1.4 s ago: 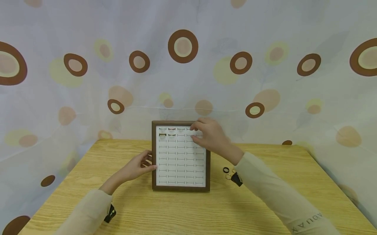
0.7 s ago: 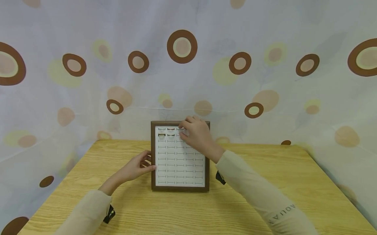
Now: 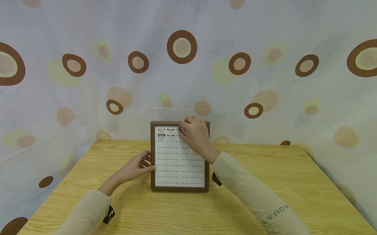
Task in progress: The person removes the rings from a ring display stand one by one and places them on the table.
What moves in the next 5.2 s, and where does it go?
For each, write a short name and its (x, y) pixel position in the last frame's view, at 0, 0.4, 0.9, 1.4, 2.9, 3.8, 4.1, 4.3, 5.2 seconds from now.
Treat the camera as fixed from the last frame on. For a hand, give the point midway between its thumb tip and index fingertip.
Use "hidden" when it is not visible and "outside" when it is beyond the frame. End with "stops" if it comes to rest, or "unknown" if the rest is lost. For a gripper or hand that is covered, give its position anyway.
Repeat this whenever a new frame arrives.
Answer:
thin silver ring: (180, 129) (180, 129) (180, 130) (183, 131) (240, 165) (241, 175) stops
right hand: (184, 129) (184, 129) (184, 129) (189, 131) (242, 165) (244, 173) (243, 173) (243, 174) (233, 148)

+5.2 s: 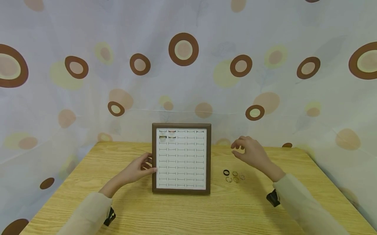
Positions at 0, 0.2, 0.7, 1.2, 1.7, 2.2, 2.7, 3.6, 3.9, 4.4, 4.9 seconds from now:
right hand: (234, 150) (229, 145) (212, 142) (195, 142) (183, 141) (179, 138) stops

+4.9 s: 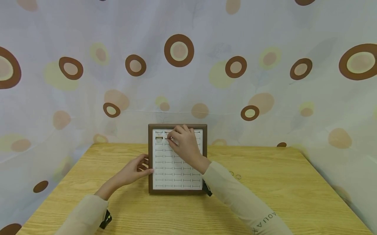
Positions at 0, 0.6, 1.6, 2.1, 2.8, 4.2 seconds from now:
thin dark bronze ring: (168, 138) (169, 139) (209, 154) (214, 164) (216, 175) (216, 176)
right hand: (173, 138) (176, 138) (212, 153) (218, 163) (219, 174) (220, 168)

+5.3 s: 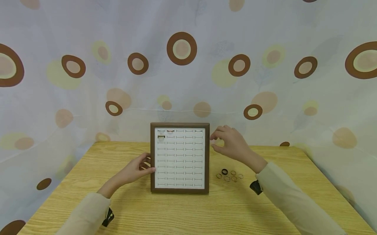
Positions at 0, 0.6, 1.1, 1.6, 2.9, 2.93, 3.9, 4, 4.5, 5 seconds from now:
reddish ring: (170, 131) (170, 131) (170, 131) (170, 131) (170, 131) (170, 131) (169, 131) (169, 131) (180, 136) (202, 145)
right hand: (214, 142) (200, 138) (185, 136) (176, 133) (176, 130) (176, 130) (175, 131) (175, 131) (186, 135) (207, 144)

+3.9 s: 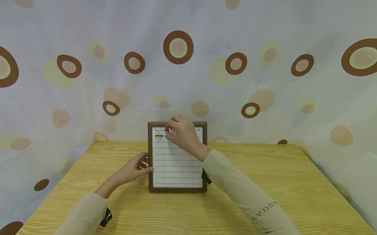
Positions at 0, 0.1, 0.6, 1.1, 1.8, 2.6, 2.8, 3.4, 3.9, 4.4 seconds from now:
reddish ring: (167, 131) (167, 131) (178, 135) (200, 144) (218, 168) (220, 181) stops
right hand: (172, 131) (172, 131) (183, 134) (204, 143) (222, 167) (223, 180) (223, 180) (224, 181) (222, 169) (220, 151)

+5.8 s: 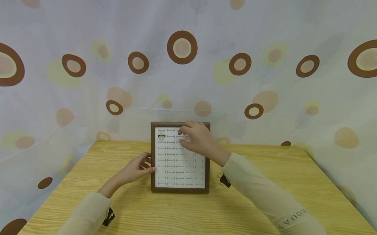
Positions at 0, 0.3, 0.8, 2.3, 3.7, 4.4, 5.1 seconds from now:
wide dark gold ring: (161, 136) (161, 136) (161, 136) (161, 137) (161, 137) (162, 137) (181, 142)
right hand: (184, 137) (176, 134) (168, 135) (168, 136) (168, 137) (168, 138) (186, 142)

